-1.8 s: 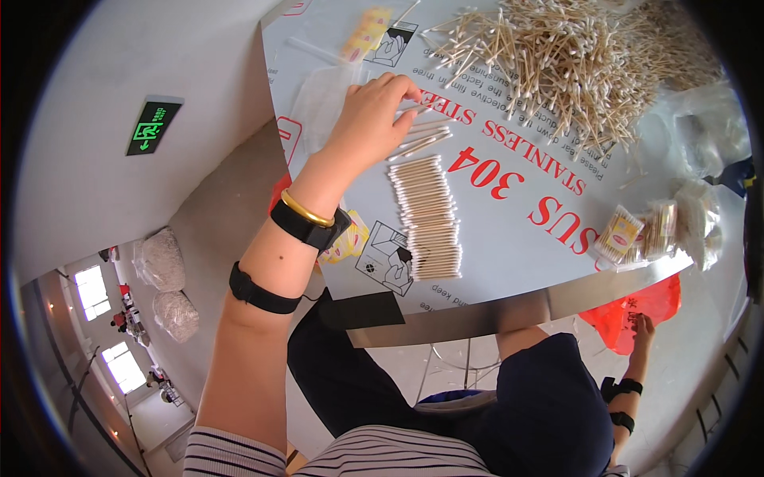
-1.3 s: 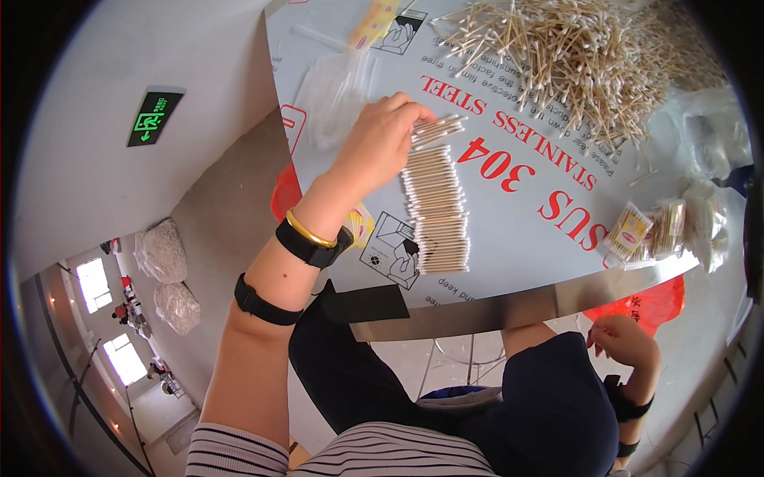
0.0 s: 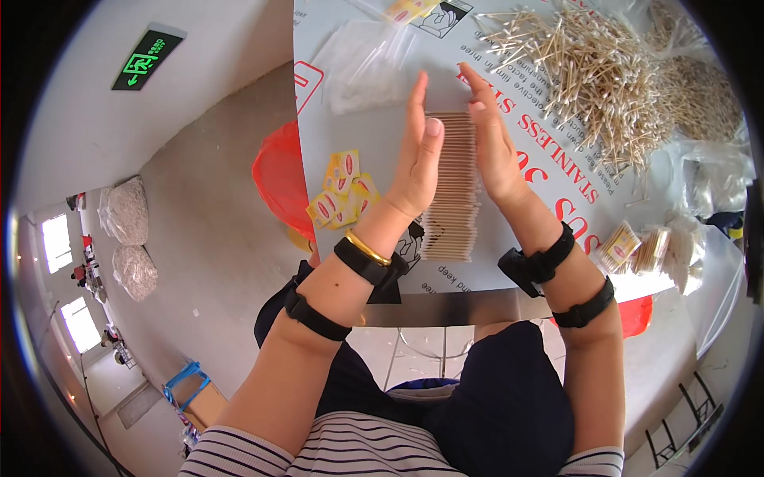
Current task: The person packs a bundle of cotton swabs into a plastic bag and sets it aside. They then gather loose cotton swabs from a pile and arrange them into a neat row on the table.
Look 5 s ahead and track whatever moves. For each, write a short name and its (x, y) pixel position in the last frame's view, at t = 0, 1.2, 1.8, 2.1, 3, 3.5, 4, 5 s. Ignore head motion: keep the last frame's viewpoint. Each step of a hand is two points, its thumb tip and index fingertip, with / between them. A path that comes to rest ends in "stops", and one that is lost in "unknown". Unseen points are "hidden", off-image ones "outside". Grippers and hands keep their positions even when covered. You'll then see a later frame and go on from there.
row of aligned cotton swabs: (452, 187) (469, 185) stops
small bunch of cotton swabs: hidden hidden (510, 45) (511, 43) (466, 90) (456, 68) (443, 65) (453, 73)
left hand: (443, 124)/(425, 75) (481, 188)/(445, 113) (501, 97)/(476, 49) (502, 59)/(495, 34) (442, 94)/(442, 85) (441, 71)/(437, 66) (428, 66)/(435, 55) (433, 65)/(439, 54)
right hand: (480, 102)/(467, 70) (574, 143)/(546, 112) (538, 124)/(536, 107) (533, 140)/(528, 128) (490, 106)/(499, 104) (499, 105)/(492, 98) (496, 75)/(486, 61) (499, 89)/(501, 85)

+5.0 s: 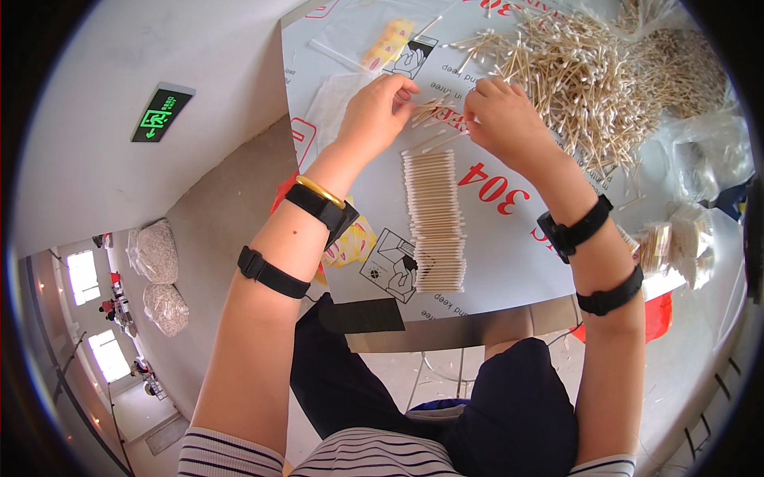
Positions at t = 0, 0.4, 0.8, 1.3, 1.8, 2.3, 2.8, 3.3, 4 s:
small bunch of cotton swabs: (427, 111) (435, 109) (436, 100) (425, 87) (422, 91) (420, 96) (421, 97) (423, 99) (429, 110)
single cotton swab: hidden hidden (498, 115) (508, 107) (503, 106) (523, 151) (571, 252) (573, 278) (585, 285)
left hand: (410, 106)/(413, 94) (419, 111)/(422, 104) (422, 106)/(418, 102) (418, 97)/(413, 93) (422, 111)/(421, 109) (477, 162)/(476, 139) (411, 91)/(407, 87) (409, 105)/(406, 101) (405, 112)/(407, 106)
right hand: (472, 118)/(474, 113) (510, 124)/(514, 120) (516, 128)/(521, 126) (522, 116)/(513, 106) (513, 121)/(504, 116) (521, 170)/(519, 169) (571, 269)/(568, 265) (577, 296)/(574, 290) (587, 301)/(583, 296)

